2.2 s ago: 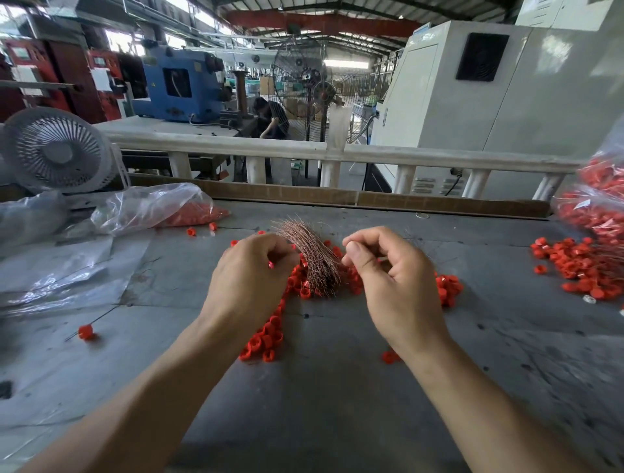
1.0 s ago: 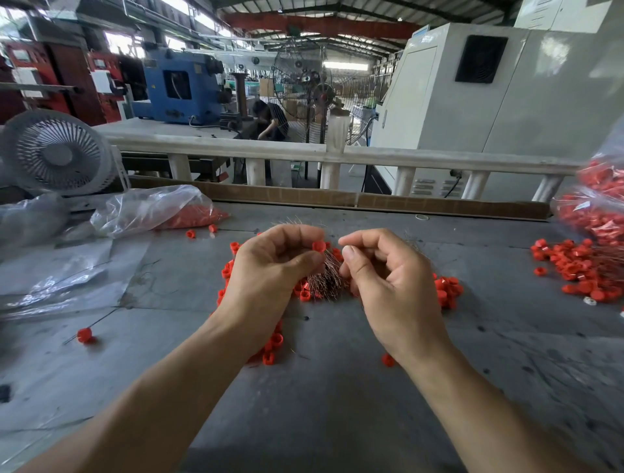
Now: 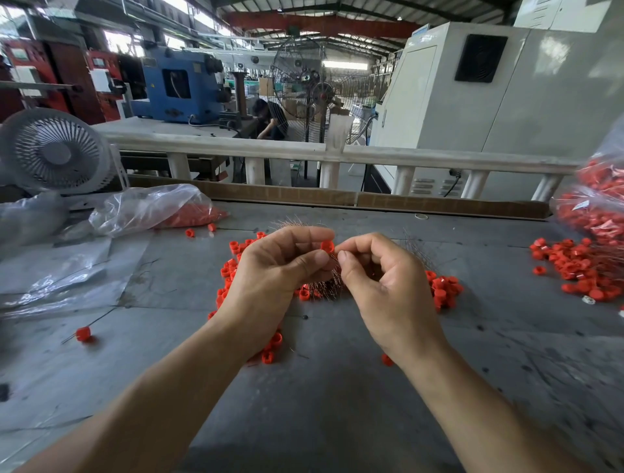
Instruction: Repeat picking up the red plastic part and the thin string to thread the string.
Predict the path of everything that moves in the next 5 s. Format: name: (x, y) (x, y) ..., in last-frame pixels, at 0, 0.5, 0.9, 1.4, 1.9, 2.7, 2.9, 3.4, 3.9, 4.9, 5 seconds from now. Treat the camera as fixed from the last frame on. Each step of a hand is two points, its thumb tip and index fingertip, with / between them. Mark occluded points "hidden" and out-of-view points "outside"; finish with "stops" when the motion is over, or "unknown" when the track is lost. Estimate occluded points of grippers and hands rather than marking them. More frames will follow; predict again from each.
thin copper-colored string: (337, 253) (339, 254) (342, 253) (342, 253) (338, 248) (307, 249) (306, 250) hidden hidden hidden hidden
red plastic cap: (328, 247) (330, 249) (332, 248) (330, 248) (329, 241) (308, 245) (307, 247) (310, 250) (315, 249) (332, 255) (334, 254)
small red plastic insert: hidden hidden hidden hidden hidden hidden hidden hidden (374, 260) (337, 254) (338, 252)
left hand: (325, 258)/(330, 238) (326, 258)/(331, 238) (319, 252)/(334, 240) (317, 254)/(331, 240) (314, 248)/(330, 238) (300, 247)/(308, 245) (299, 247)/(306, 247) (302, 250)/(310, 250) (307, 249)/(314, 248) (332, 256)/(339, 250) (330, 257)/(340, 249)
right hand: (340, 255)/(335, 254) (342, 258)/(337, 259) (344, 254)/(339, 257) (350, 249)/(342, 257) (354, 253)/(338, 244) (393, 283)/(394, 293) (380, 293)/(378, 289) (383, 295)/(390, 301) (370, 261)/(375, 265) (341, 259)/(338, 254) (342, 258)/(340, 253)

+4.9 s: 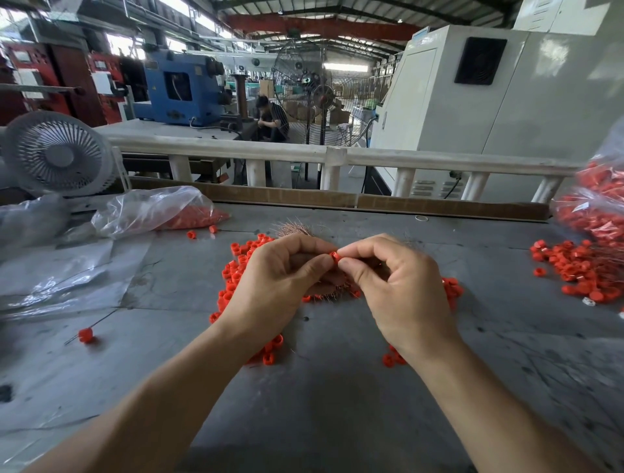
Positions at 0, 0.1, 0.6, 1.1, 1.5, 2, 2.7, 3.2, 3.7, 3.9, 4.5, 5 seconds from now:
thin copper-colored string: hidden hidden hidden hidden hidden (322, 251) (317, 216) (301, 236) (358, 244) (398, 243) hidden hidden
red plastic cap: (332, 257) (335, 256) (334, 258) (334, 258) (337, 256) (329, 252) (323, 256) (321, 263) (382, 259) (422, 266) hidden hidden
left hand: (332, 258)/(339, 252) (330, 259)/(340, 251) (330, 260)/(339, 253) (330, 257)/(333, 261) (326, 255)/(336, 261) (317, 246)/(329, 268) (316, 238)/(337, 253) (308, 242)/(310, 248) (295, 249)/(304, 250) (297, 252)/(307, 253) (294, 254)/(304, 253) (297, 274)/(295, 269)
right hand: (341, 261)/(338, 257) (343, 260)/(340, 255) (342, 266)/(337, 259) (333, 262)/(337, 255) (341, 259)/(343, 258) (332, 254)/(335, 255) (317, 260)/(328, 248) (319, 268)/(319, 253) (379, 259)/(383, 254) (416, 267)/(419, 263) (438, 268)/(436, 264) (356, 280)/(358, 273)

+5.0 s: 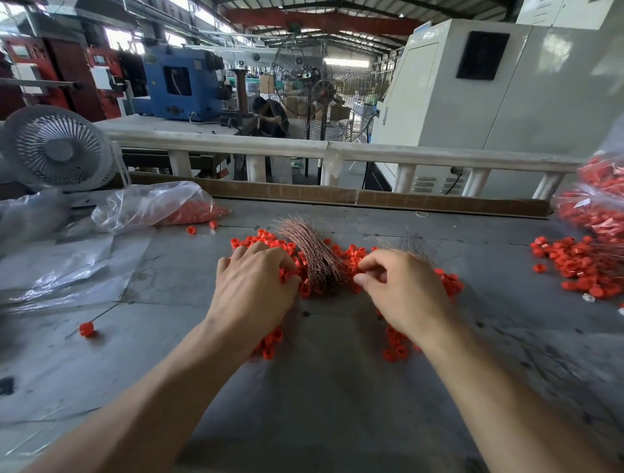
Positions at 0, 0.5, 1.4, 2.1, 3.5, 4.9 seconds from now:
thin copper-colored string: hidden hidden (329, 253) (319, 257) (344, 248) (339, 246)
left hand: (297, 269)/(295, 264) (294, 268)/(291, 260) (321, 254)/(322, 254) (282, 255)/(284, 263) (331, 260)/(324, 252) (332, 255)/(333, 237)
right hand: (356, 274)/(358, 268) (340, 273)/(344, 273) (328, 257)/(329, 252) (350, 259)/(350, 262) (352, 246)/(349, 247) (343, 244)/(338, 240)

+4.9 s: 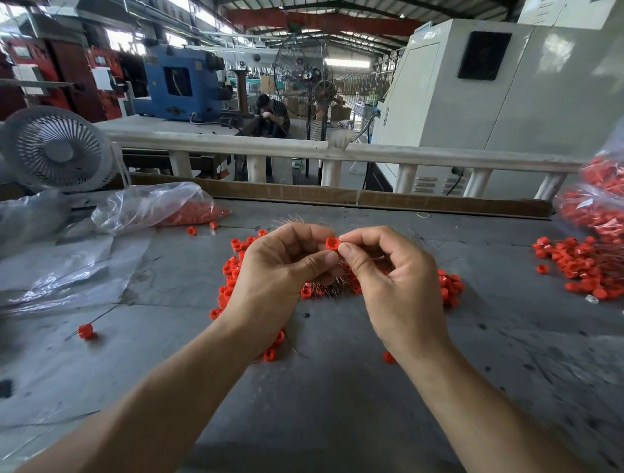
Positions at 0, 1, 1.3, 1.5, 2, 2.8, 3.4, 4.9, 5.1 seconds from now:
thin copper-colored string: (340, 248) (338, 250) (343, 248) (345, 248) (342, 251) (341, 245) (327, 244) hidden hidden
left hand: (333, 257)/(334, 238) (332, 257)/(329, 242) (326, 249)/(332, 239) (326, 247)/(334, 239) (323, 250)/(334, 233) (323, 241)/(332, 234) (321, 246)/(327, 239) (330, 250)/(333, 244) (332, 252)/(336, 244)
right hand: (344, 246)/(339, 242) (340, 252)/(337, 251) (346, 249)/(343, 250) (348, 250)/(344, 252) (348, 252)/(342, 254) (350, 260)/(335, 232) (380, 286)/(388, 294) (354, 246)/(353, 239) (347, 251)/(346, 243)

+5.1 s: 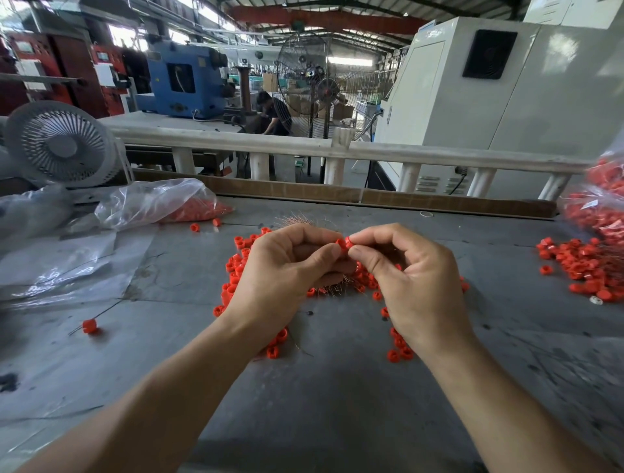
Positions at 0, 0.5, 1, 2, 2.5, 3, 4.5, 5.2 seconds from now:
thin copper-colored string: hidden hidden hidden hidden hidden (334, 243) (308, 253) (417, 245)
red plastic cap: (341, 244) (343, 248) (340, 250) (344, 253) (338, 247) (344, 248) (332, 270) (441, 262)
left hand: (337, 250)/(341, 242) (337, 255)/(343, 247) (338, 253)/(344, 252) (330, 251)/(341, 257) (329, 245)/(341, 256) (328, 239)/(343, 250) (284, 243)/(299, 258) (308, 250)/(315, 264)
right hand: (352, 249)/(352, 241) (353, 256)/(347, 250) (339, 262)/(342, 243) (352, 253)/(348, 255) (340, 248)/(339, 242) (336, 249)/(341, 239) (328, 275)/(323, 266) (436, 258)/(435, 256)

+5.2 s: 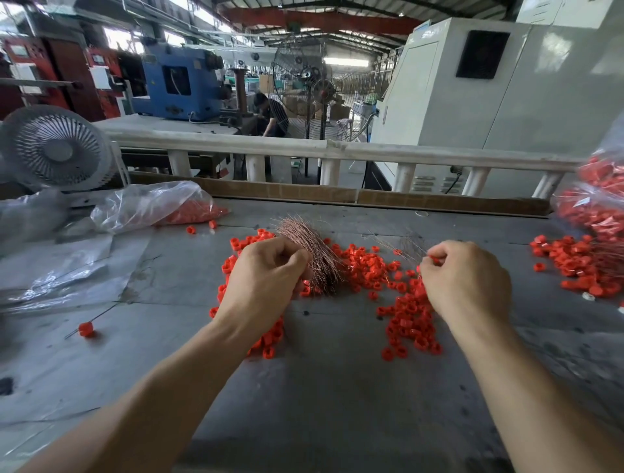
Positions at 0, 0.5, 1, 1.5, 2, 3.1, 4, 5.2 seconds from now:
thin copper-colored string: hidden hidden hidden hidden (339, 251) (326, 252) (335, 245) (323, 250)
left hand: (303, 250)/(310, 264) (297, 254)/(302, 268) (298, 267)/(303, 268) (306, 267)/(307, 271) (308, 263)/(311, 266) (321, 257)/(325, 253) (329, 249)/(335, 239) (318, 246)/(315, 243)
right hand: (430, 257)/(429, 254) (435, 261)/(435, 269) (369, 266)/(366, 277) (342, 262)/(346, 266) (348, 250)/(350, 258) (330, 257)/(326, 256) (339, 249)/(335, 255) (327, 256)/(319, 265)

